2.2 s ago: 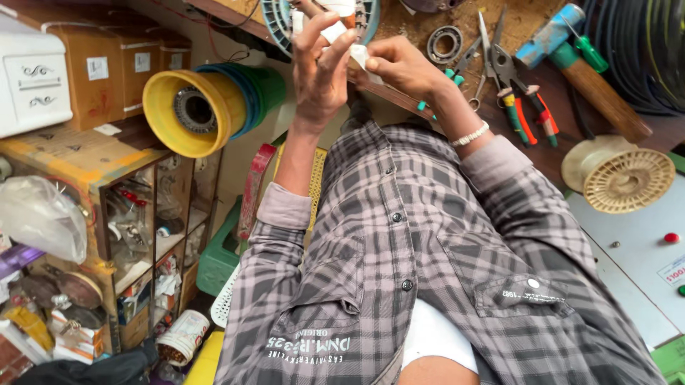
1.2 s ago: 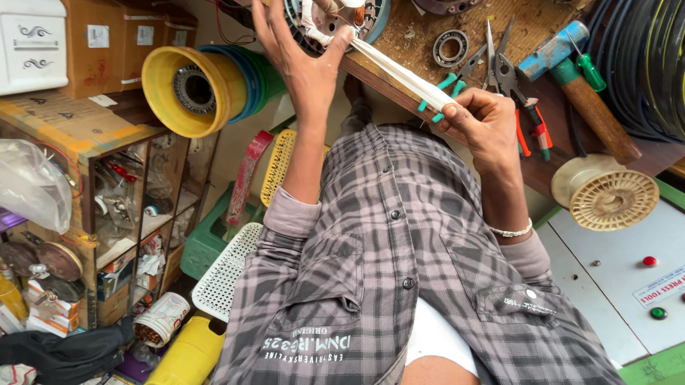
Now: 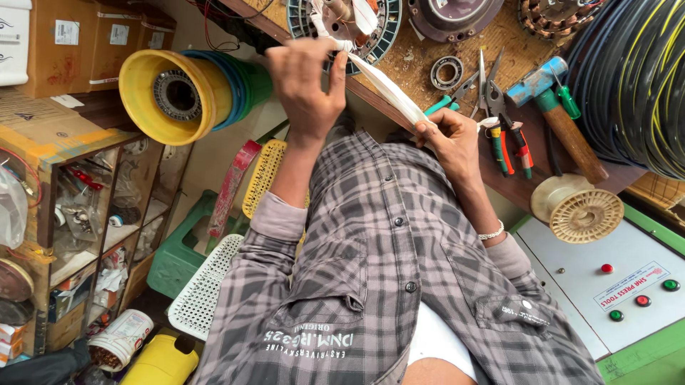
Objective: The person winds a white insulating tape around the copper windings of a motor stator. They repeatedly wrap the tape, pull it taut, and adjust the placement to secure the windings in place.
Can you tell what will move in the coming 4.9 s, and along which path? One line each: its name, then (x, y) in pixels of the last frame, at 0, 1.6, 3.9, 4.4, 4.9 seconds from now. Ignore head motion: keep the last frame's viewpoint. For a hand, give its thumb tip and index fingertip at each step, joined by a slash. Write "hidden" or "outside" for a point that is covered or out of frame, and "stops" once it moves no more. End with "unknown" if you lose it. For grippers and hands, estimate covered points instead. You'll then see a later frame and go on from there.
white insulating tape strip: (390, 90) (375, 98) (236, 102) (227, 83) (232, 97)
right hand: (418, 123)/(421, 129) (412, 141)/(416, 148) unknown

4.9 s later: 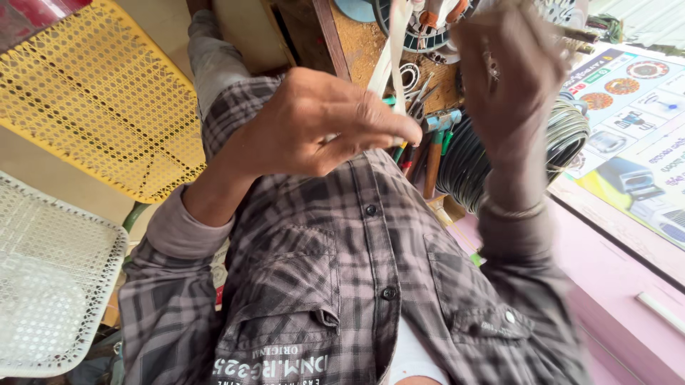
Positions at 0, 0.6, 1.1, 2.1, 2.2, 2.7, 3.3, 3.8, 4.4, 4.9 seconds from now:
white insulating tape strip: (387, 70) (452, 116) (462, 76) (401, 44) (404, 43) (421, 61) (435, 33) (402, 67) (396, 57) (410, 111)
motor stator with copper windings: (426, 11) (426, 11) (426, 11) (426, 11) (426, 11) (426, 11) (437, 32) (429, 37) (450, 46) (470, 54)
thin copper wire needle: hidden hidden (438, 59) hidden hidden hidden (423, 93) (423, 83) (423, 87) (417, 210)
left hand: (391, 145)/(409, 136) (422, 163)/(446, 174) (430, 101)/(458, 111) outside outside (439, 47)/(453, 31) (405, 40)/(452, 40) (401, 57)/(445, 41) (410, 48)/(402, 29) (401, 32)/(447, 7)
right hand: (453, 35)/(447, 24) (411, 62)/(417, 62) (430, 71)/(435, 82) (482, 60)/(480, 65) (469, 70)/(467, 72) (481, 75)/(479, 89) (451, 100)/(449, 92) (450, 87)/(443, 83) (440, 88)/(435, 84) (442, 221)/(448, 218)

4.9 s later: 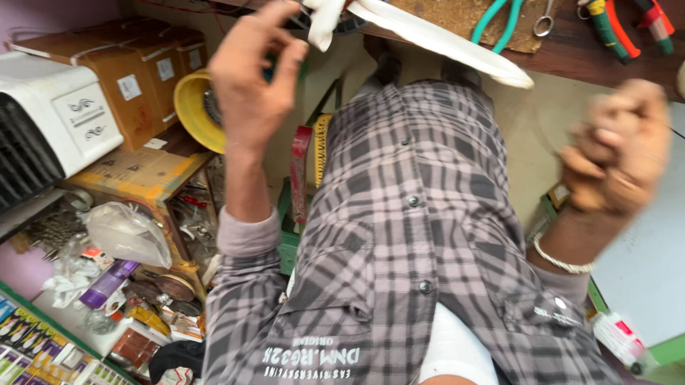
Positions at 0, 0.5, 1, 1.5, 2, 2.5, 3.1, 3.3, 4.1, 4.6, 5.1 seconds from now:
white insulating tape strip: (439, 41) (432, 19) (415, 30) (394, 41) (384, 60) (400, 81) (460, 142) (470, 115) (317, 81) (361, 112) (367, 85)
motor stator with copper windings: (337, 4) (337, 4) outside outside outside outside stops
thin copper wire needle: (546, 137) (516, 75) hidden hidden hidden hidden hidden hidden hidden hidden hidden
left hand: (298, 48)/(287, 7) (317, 26)/outside (346, 6)/outside outside unknown
right hand: (608, 130)/(629, 116) (636, 74)/(635, 65) (421, 44)/(424, 53) (401, 66)/(409, 72) (385, 89)/(391, 92) (400, 118)/(396, 119) (608, 161)/(610, 131) (676, 104)/outside (387, 137)/(385, 95) (418, 90)/(411, 76) (411, 100)/(412, 93)

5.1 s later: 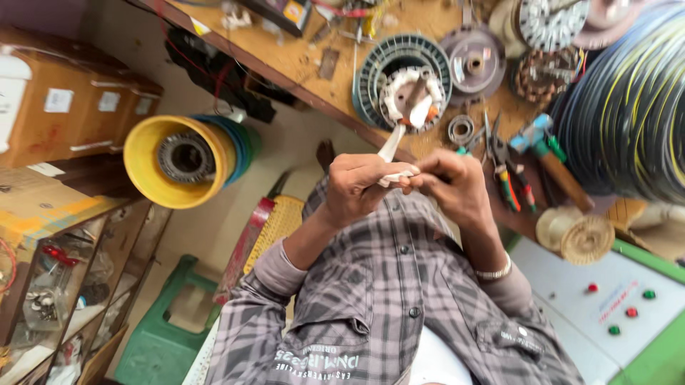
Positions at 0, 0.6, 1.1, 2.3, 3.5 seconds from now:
white insulating tape strip: (394, 155) (408, 133) (427, 106) (413, 124) (447, 163)
left hand: (400, 176)/(405, 166) (402, 150)/(405, 132) (412, 130)/(395, 119) (425, 101)/(415, 98) (435, 194)/(459, 168)
right hand: (413, 176)/(415, 172) (448, 170)/(453, 152) (469, 100)/(481, 106) (420, 140)/(437, 126) (515, 69)/(532, 68)

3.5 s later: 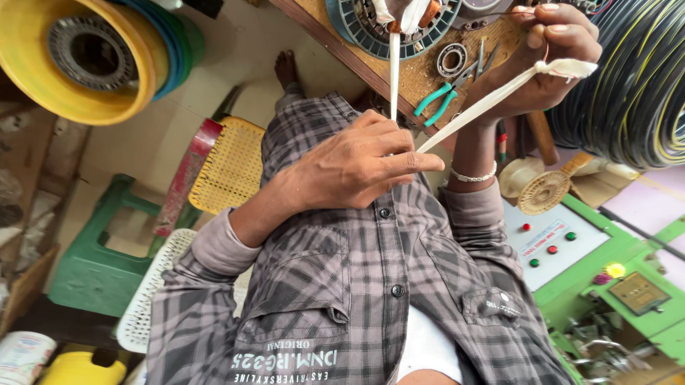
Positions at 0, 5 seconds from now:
white insulating tape strip: (428, 139) (374, 65)
left hand: (408, 175)/(447, 155) (360, 81)/(358, 68)

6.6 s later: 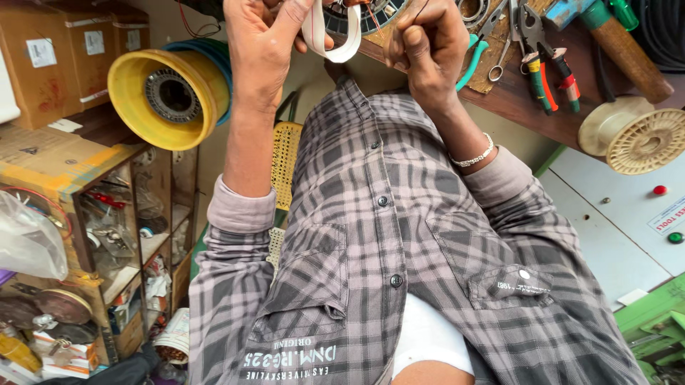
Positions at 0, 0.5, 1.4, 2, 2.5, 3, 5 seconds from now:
white insulating tape strip: (334, 45) (356, 36) (401, 55) (368, 32) (368, 32) (368, 32) (365, 73)
motor stator with copper windings: hidden hidden hidden (354, 2) (339, 1) outside hidden
thin copper wire needle: (420, 13) (374, 25) (453, 130) hidden hidden hidden hidden
left hand: outside (329, 20)/outside (315, 23)/outside (343, 17)/outside outside outside outside/(283, 6)
right hand: (412, 34)/(406, 26) (421, 9)/(404, 12) (520, 151)/(517, 148) (479, 44)/(471, 44) unknown

